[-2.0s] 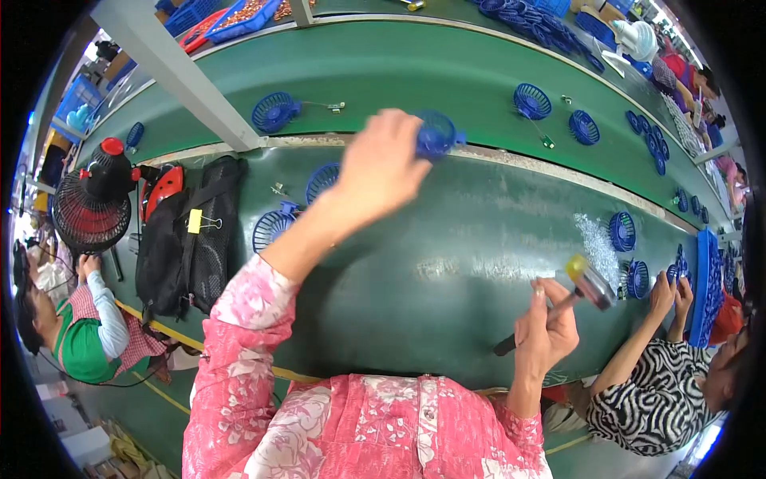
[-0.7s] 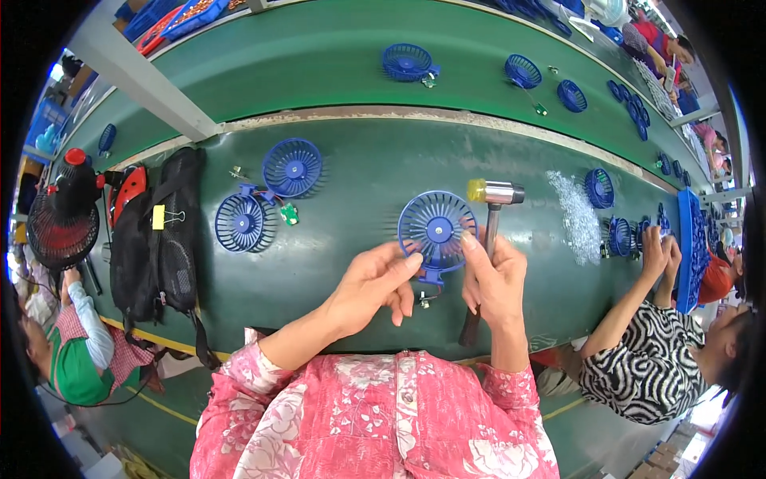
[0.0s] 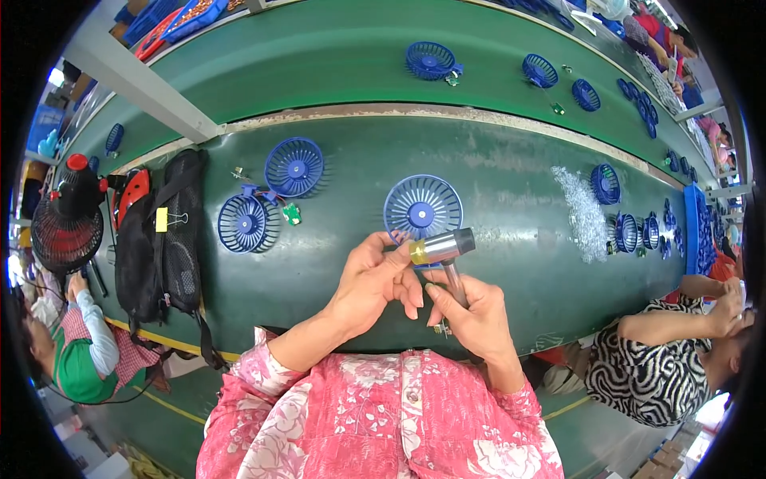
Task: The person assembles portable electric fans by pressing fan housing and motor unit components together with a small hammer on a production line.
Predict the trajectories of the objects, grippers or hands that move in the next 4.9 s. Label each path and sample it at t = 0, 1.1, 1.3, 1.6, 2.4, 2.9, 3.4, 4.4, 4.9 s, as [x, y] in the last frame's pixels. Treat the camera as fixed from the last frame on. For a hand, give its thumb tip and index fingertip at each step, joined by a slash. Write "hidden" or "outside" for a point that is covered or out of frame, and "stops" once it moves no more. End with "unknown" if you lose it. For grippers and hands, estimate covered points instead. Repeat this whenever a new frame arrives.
small hammer with yellow and black head: [454, 281] [430, 304] [424, 310] [420, 305] [409, 300] [476, 235] [470, 216] [457, 261] [480, 239]
blue fan housing with motor: [423, 213] [435, 223] [436, 225] [444, 236] [433, 234] [426, 226] [425, 224] [412, 214] [410, 214]
left hand: [404, 245]/[411, 242] [417, 283]/[384, 215] [420, 294]/[385, 215] [408, 278]/[393, 215] [403, 264]/[395, 231] [411, 251]/[416, 241] [424, 249]/[434, 250] [406, 235]/[410, 236] [394, 227]/[412, 234]
right hand: [431, 291]/[427, 280] [427, 295]/[430, 256] [427, 300]/[428, 260] [429, 296]/[425, 265] [420, 289]/[415, 270] [458, 238]/[461, 222] [454, 222]/[454, 208] [439, 282]/[444, 264] [466, 245]/[475, 242]

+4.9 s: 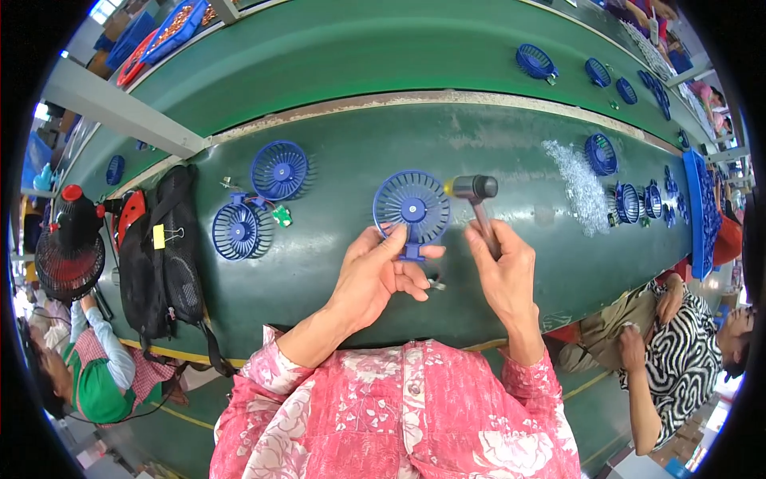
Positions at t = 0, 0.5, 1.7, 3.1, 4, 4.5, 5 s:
left hand: [396, 224]/[415, 228] [386, 260]/[369, 224] [396, 227]/[394, 212] [401, 247]/[404, 227] [409, 264]/[416, 240] stops
right hand: [471, 235]/[480, 231] [471, 241]/[475, 225] [423, 274]/[415, 240] [426, 274]/[428, 264] [428, 274]/[428, 272] [432, 272]/[433, 268] [445, 265]/[444, 259]

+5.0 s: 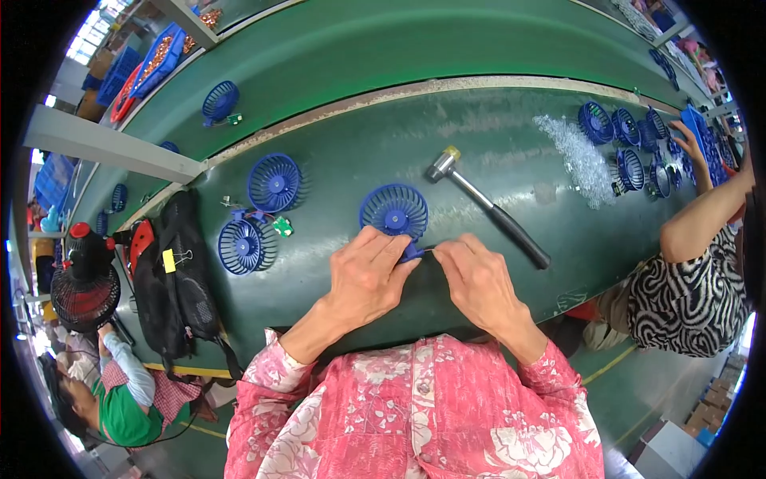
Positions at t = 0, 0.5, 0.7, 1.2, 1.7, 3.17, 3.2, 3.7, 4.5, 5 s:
small hammer with yellow and black head: [485, 204] [485, 204] [485, 204] [485, 204] [488, 201] [510, 215] [506, 217] [479, 231] stops
blue fan housing with motor: [394, 214] [403, 257] [391, 286] [412, 241] [398, 245] [402, 253] [404, 255] [423, 264] [414, 269] [416, 262]
left hand: [409, 262]/[407, 239] [414, 292]/[412, 265] [418, 297]/[419, 269] [422, 276]/[422, 245] [422, 274]/[424, 245] [419, 276]/[399, 220] [420, 278]/[402, 221] [436, 292]/[426, 230] [432, 289]/[419, 228] [437, 285]/[418, 225]
right hand: [444, 258]/[442, 252] [430, 287]/[422, 271] [427, 287]/[424, 275] [444, 217]/[452, 219] [493, 213]/[492, 206] [490, 218]/[485, 216] [485, 220]/[478, 218] [463, 228]/[451, 239] [460, 224]/[449, 233] [452, 241]/[452, 231]

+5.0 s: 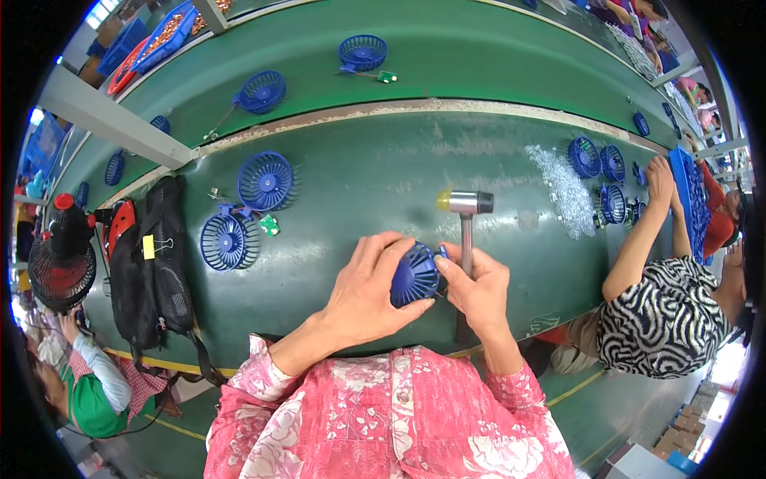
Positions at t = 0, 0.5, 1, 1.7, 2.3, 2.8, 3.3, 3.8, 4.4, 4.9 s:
small hammer with yellow and black head: [467, 251] [503, 240] [476, 253] [492, 224] [464, 216] [439, 269] [416, 286] [407, 300] [413, 303] [413, 285]
blue fan housing with motor: [413, 274] [361, 110] [469, 68] stops
blue fan housing with motor: [262, 92] [262, 92] [287, 89] [443, 243] [398, 222] [396, 212] [391, 215] [408, 225] [420, 242] [403, 234]
left hand: [422, 301]/[410, 240] [373, 141]/[362, 108] [288, 108]/[281, 106] [394, 251]/[388, 228] [397, 246]/[412, 250] [389, 246]/[402, 241] [404, 269]/[390, 236] [403, 285]/[363, 218] [398, 304]/[372, 230] [396, 282]/[372, 214]
right hand: [440, 259]/[440, 249] [475, 238]/[477, 236] [456, 252]/[451, 241] [473, 223]/[466, 239] [451, 214]/[439, 218] [418, 283]/[414, 283] [417, 293]/[414, 270] [417, 289]/[419, 263] [425, 295]/[416, 276] [426, 288]/[417, 266]

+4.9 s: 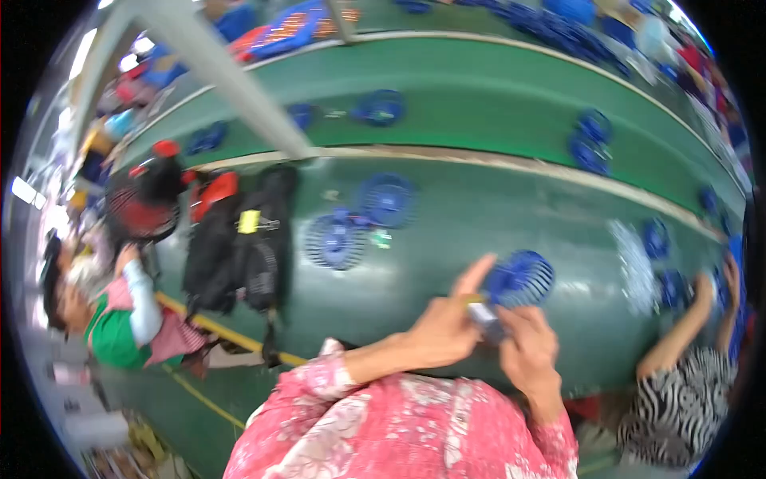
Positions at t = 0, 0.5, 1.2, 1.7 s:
small hammer with yellow and black head: [498, 326] [525, 305] [507, 327] [514, 318]
blue fan housing with motor: [519, 281] [516, 255] [505, 267] [506, 276]
left hand: [483, 320]/[479, 255] [497, 296]/[483, 247] [491, 299]/[476, 252] [485, 305]/[479, 258]
right hand: [506, 331]/[507, 310] [507, 318]/[517, 298] [505, 328]/[501, 306] [505, 327]/[505, 312]

